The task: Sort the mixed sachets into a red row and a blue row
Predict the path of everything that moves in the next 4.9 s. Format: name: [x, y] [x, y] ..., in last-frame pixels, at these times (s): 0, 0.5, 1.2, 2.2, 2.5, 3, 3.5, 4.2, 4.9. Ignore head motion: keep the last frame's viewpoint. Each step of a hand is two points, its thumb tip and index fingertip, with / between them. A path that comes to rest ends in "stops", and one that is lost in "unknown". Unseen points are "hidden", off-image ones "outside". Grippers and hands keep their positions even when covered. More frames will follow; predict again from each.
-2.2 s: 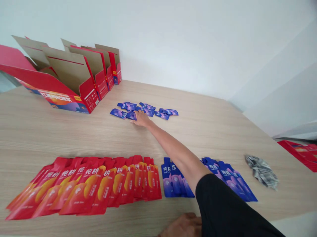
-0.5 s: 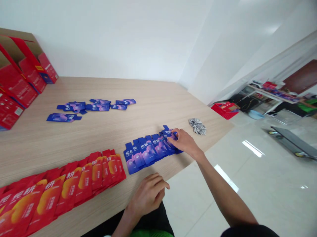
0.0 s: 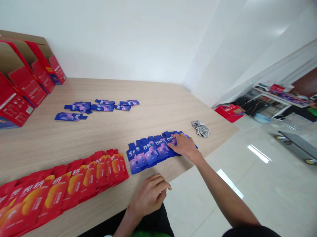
blue sachet: [171, 142] [170, 142] [172, 144] [180, 143] stops
blue sachet: [123, 107] [123, 107] [123, 107] [123, 107] [123, 107] [122, 109] [130, 113] [191, 137] [188, 139]
left hand: [165, 186]/[171, 192] [164, 187]/[171, 192] [164, 187]/[171, 192] [164, 187]/[171, 192] [164, 189]/[172, 192] [175, 197]/[173, 193] [169, 194]/[172, 193] [165, 185]/[171, 191] [164, 184]/[170, 190]
right hand: [169, 143]/[173, 137] [168, 142]/[173, 138] [171, 145]/[175, 143] [160, 131]/[158, 129] [154, 129]/[151, 129] [124, 114]/[122, 108] [134, 117]/[131, 110] [190, 139]/[190, 135] [186, 140]/[187, 139]

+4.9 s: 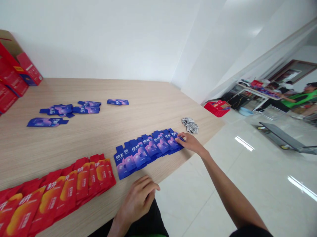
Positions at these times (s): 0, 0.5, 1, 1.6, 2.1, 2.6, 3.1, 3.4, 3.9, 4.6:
blue sachet: [87, 110] [87, 110] [87, 110] [87, 110] [87, 110] [87, 110] [85, 112] [100, 114] [120, 146] [150, 148]
left hand: [153, 187]/[159, 193] [153, 187]/[159, 193] [153, 188]/[159, 193] [153, 188]/[160, 193] [153, 188]/[160, 193] [160, 194]/[162, 194] [170, 202]/[168, 196] [165, 201]/[164, 197] [154, 195]/[161, 197] [147, 197]/[154, 202]
right hand: [176, 139]/[177, 137] [177, 137]/[177, 136] [176, 138]/[177, 135] [177, 138]/[179, 135] [180, 134]/[180, 136] [116, 117]/[113, 114] [93, 116]/[90, 109] [105, 118]/[103, 110] [121, 150]/[124, 138] [152, 151]/[155, 141]

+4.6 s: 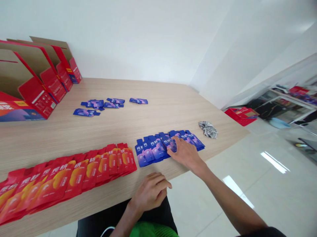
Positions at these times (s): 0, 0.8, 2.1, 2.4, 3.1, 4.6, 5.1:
blue sachet: hidden [141, 135] [141, 135] [141, 135] [137, 137] [143, 150] [142, 150]
right hand: [170, 147]/[173, 138] [167, 147]/[170, 140] [204, 140]/[201, 136] [203, 140]/[198, 138] [134, 129]/[145, 129] [141, 154]/[145, 142] [140, 154]/[145, 144]

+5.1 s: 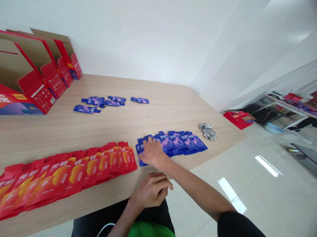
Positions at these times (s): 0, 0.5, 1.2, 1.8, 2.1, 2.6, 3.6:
red sachet: hidden hidden hidden [92, 140] [92, 140] [91, 133] [92, 135]
left hand: [164, 186]/[172, 192] [163, 187]/[172, 192] [164, 187]/[172, 192] [164, 187]/[172, 193] [165, 188]/[172, 193] [151, 200]/[147, 210] [73, 170]/[64, 164]
right hand: [141, 153]/[146, 143] [140, 154]/[144, 142] [139, 158]/[143, 144] [142, 158]/[143, 145] [142, 158]/[141, 146] [105, 140]/[110, 125] [110, 131]/[110, 132]

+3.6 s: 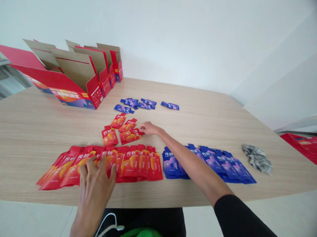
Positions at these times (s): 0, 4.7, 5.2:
red sachet: [128, 126] [125, 126] [121, 128]
left hand: [112, 162]/[106, 154] [25, 170]/[13, 158] [23, 172]/[1, 157]
right hand: [140, 131]/[140, 132] [124, 127]/[132, 124] [122, 124]/[131, 126]

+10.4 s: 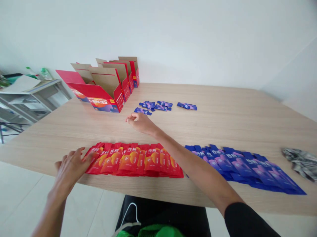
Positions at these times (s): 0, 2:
blue sachet: [143, 111] [226, 146]
left hand: [91, 151]/[84, 149] [192, 180]/[199, 182]
right hand: [128, 120]/[125, 122] [216, 142]/[212, 143]

